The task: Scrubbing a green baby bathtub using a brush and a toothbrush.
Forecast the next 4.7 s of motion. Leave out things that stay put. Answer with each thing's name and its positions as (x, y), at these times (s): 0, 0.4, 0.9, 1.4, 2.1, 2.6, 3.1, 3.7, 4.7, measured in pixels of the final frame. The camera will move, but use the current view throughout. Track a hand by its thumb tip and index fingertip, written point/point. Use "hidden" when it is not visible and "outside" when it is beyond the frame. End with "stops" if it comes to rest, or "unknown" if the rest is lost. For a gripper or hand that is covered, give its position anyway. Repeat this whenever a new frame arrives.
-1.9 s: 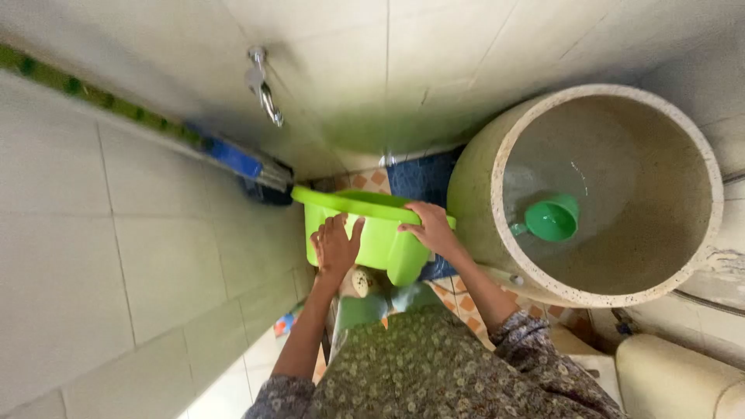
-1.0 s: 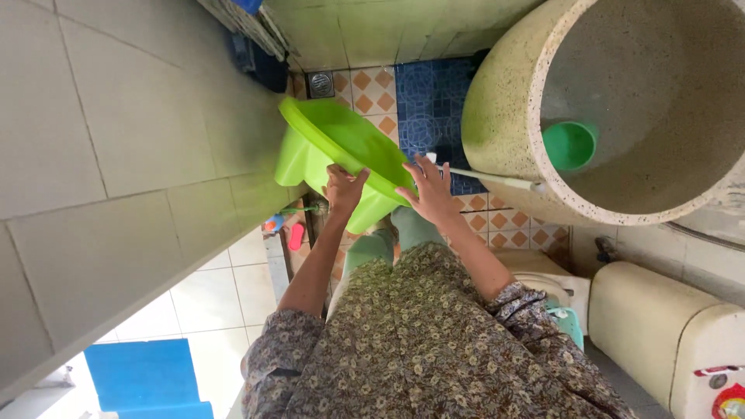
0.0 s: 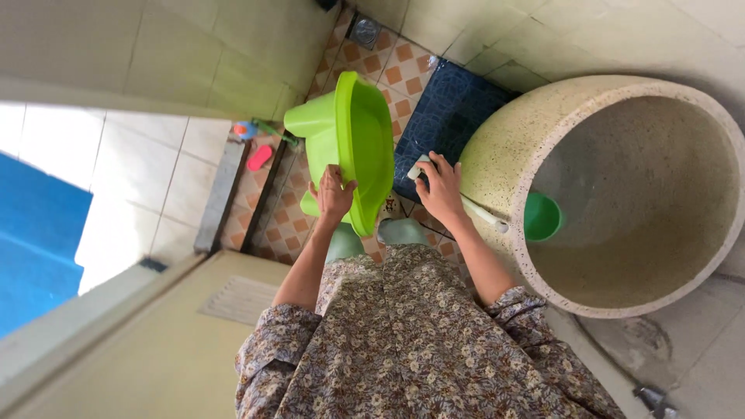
green baby bathtub: (349, 151) (333, 175) (293, 219) (268, 237) (250, 245) (218, 240) (213, 236) (227, 237) (235, 257)
pink scrub brush: (260, 157) (260, 157) (260, 157) (260, 157) (260, 157) (260, 157) (260, 157) (260, 156) (246, 222)
left hand: (355, 183)/(340, 173) (338, 201)/(319, 198) (299, 234)/(279, 239) (285, 250)/(266, 255) (270, 265)/(237, 268) (244, 254)/(217, 249) (239, 257)/(215, 254) (250, 268)/(225, 263) (256, 308)/(262, 318)
right hand: (418, 179)/(418, 164) (400, 187)/(397, 171) (348, 209)/(343, 192) (322, 217)/(313, 196) (298, 178)/(279, 166) (285, 167)/(269, 160) (284, 156)/(273, 153) (274, 165)/(270, 161) (263, 222)/(251, 206)

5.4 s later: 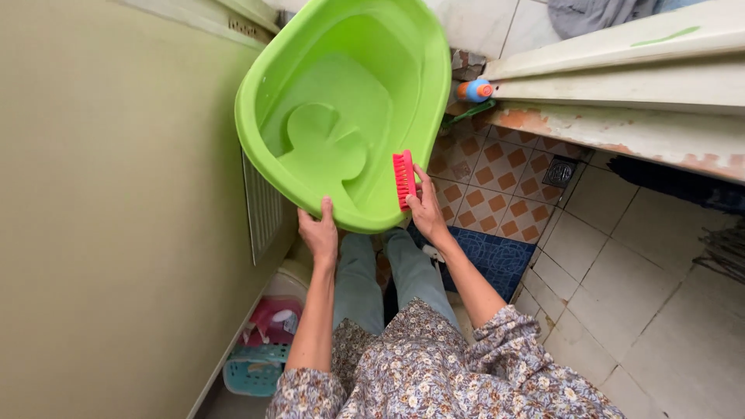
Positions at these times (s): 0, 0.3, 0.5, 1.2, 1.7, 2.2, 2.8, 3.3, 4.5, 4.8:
green baby bathtub: (345, 111) (349, 123) (346, 129) (351, 134) (351, 138) (356, 130) (327, 162) (353, 163) (373, 179) (392, 217)
pink scrub brush: (404, 179) (390, 173) (369, 188) (316, 194) (350, 201) (442, 161) (468, 157) (436, 129) (464, 185) (479, 242)
left hand: (327, 198)/(312, 193) (335, 208)/(310, 210) (333, 217)/(294, 218) (314, 228)/(286, 214) (314, 225)/(288, 214) (338, 223)/(306, 198) (341, 241)/(317, 217) (355, 205)/(343, 185) (395, 189)/(384, 174) (396, 232)/(389, 214)
right hand: (409, 195)/(416, 165) (397, 188)/(397, 156) (379, 200)/(373, 173) (324, 208)/(317, 185) (357, 213)/(347, 194) (441, 173)/(454, 152) (466, 168)/(483, 147) (433, 146)/(441, 127) (453, 205)/(473, 189) (464, 256)/(487, 245)

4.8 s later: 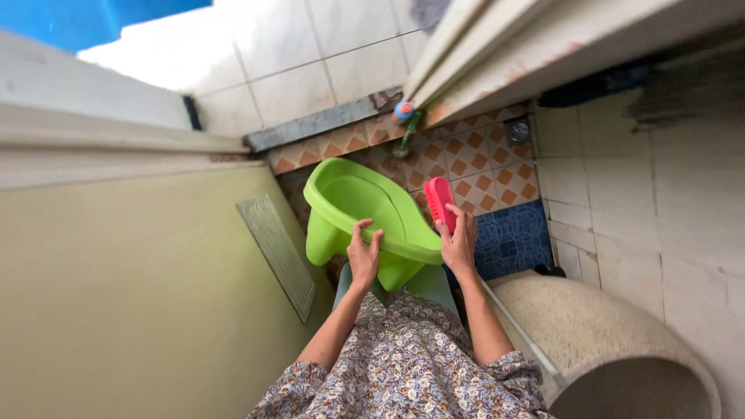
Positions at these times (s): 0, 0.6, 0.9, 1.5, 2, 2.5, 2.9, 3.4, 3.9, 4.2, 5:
green baby bathtub: (372, 221) (454, 247) (516, 272) (581, 307) (579, 325) (529, 374) outside outside outside outside outside
pink scrub brush: (441, 205) (540, 267) (611, 320) (657, 389) outside outside outside outside outside stops
left hand: (381, 230)/(370, 221) (465, 255)/(459, 240) (525, 281)/(528, 263) (588, 320)/(610, 304) (590, 345)/(617, 327) (553, 387)/(582, 372) outside outside outside outside outside
right hand: (437, 220)/(449, 204) (520, 277)/(540, 267) (575, 320)/(597, 315) (609, 371)/(638, 379) (579, 418)/outside outside outside outside outside outside outside

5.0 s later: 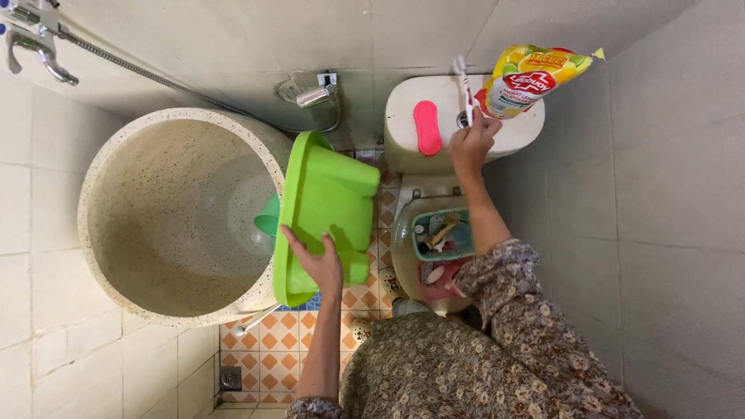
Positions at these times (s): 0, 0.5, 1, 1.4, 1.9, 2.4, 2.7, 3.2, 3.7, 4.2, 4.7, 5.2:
green baby bathtub: (324, 215) (332, 219) (332, 218) (331, 220) (330, 229) (332, 279) (311, 331) outside outside outside outside outside
red and white toothbrush: (467, 93) (562, 97) (573, 94) (549, 114) (383, 164) (296, 240) (284, 285) (229, 383) outside outside outside outside
left hand: (325, 234)/(278, 225) (338, 235)/(292, 220) (339, 233)/(293, 220) (341, 235)/(297, 222) (345, 255)/(302, 244) (365, 301)/(321, 288) (356, 343)/(309, 333) outside outside outside outside outside
right hand: (469, 126)/(478, 104) (532, 121)/(560, 110) (550, 120)/(576, 105) (518, 140)/(550, 124) (390, 195)/(392, 180) (320, 249)/(323, 240) (308, 292)/(311, 283) (260, 392)/(262, 385) outside outside outside outside

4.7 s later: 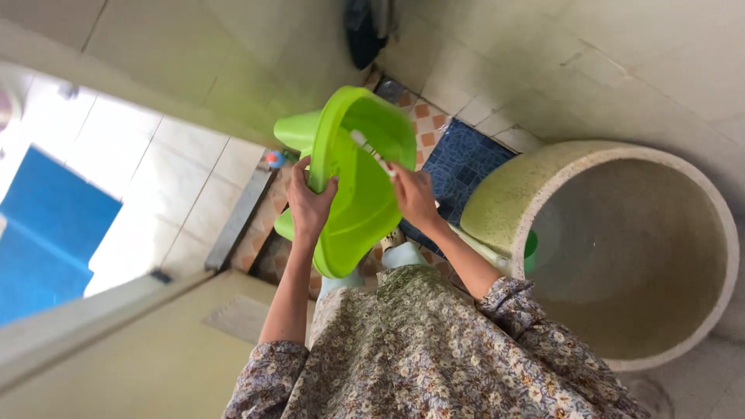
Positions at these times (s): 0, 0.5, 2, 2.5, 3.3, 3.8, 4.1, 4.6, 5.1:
green baby bathtub: (355, 180) (300, 228) (239, 266) stops
red and white toothbrush: (375, 155) (310, 196) (256, 236) (212, 282) (203, 283) (217, 288) (206, 285) (216, 281) (221, 298)
left hand: (334, 179)/(310, 158) (286, 244)/(258, 243) (224, 303)/(226, 317) (228, 314)/(238, 319) (235, 311)/(246, 317) (237, 312)/(247, 318) (237, 306)/(241, 319) stops
right hand: (393, 180)/(390, 162) (334, 211)/(329, 199) (269, 232)/(263, 229) (232, 282)/(215, 278) (224, 278)/(208, 278) (238, 281)/(220, 282) (229, 278)/(209, 280) (232, 278)/(220, 277) (239, 287)/(225, 291)

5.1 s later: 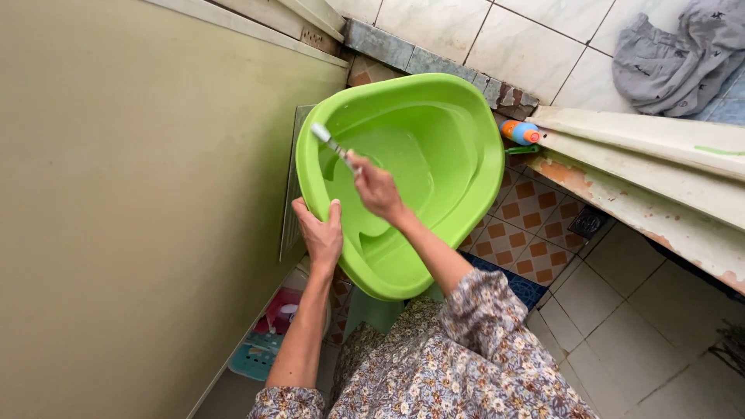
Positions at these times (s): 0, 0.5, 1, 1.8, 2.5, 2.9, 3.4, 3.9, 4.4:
red and white toothbrush: (338, 149) (335, 171) (335, 167) (355, 205) (405, 238) (392, 275) (411, 268) (413, 273) (405, 282)
left hand: (336, 202)/(314, 199) (303, 197)/(314, 197) (293, 191)/(314, 180) (289, 198)/(310, 181) (337, 178)/(311, 173) (343, 167)/(317, 164) (350, 198)/(309, 174) (358, 227)/(314, 198) (357, 218)/(318, 193)
right hand: (358, 171)/(349, 155) (358, 187)/(346, 174) (362, 187)/(350, 165) (368, 217)/(360, 203) (423, 254)/(418, 240) (408, 293)/(402, 286) (415, 290)/(413, 285) (429, 295)/(425, 281) (416, 306)/(413, 294)

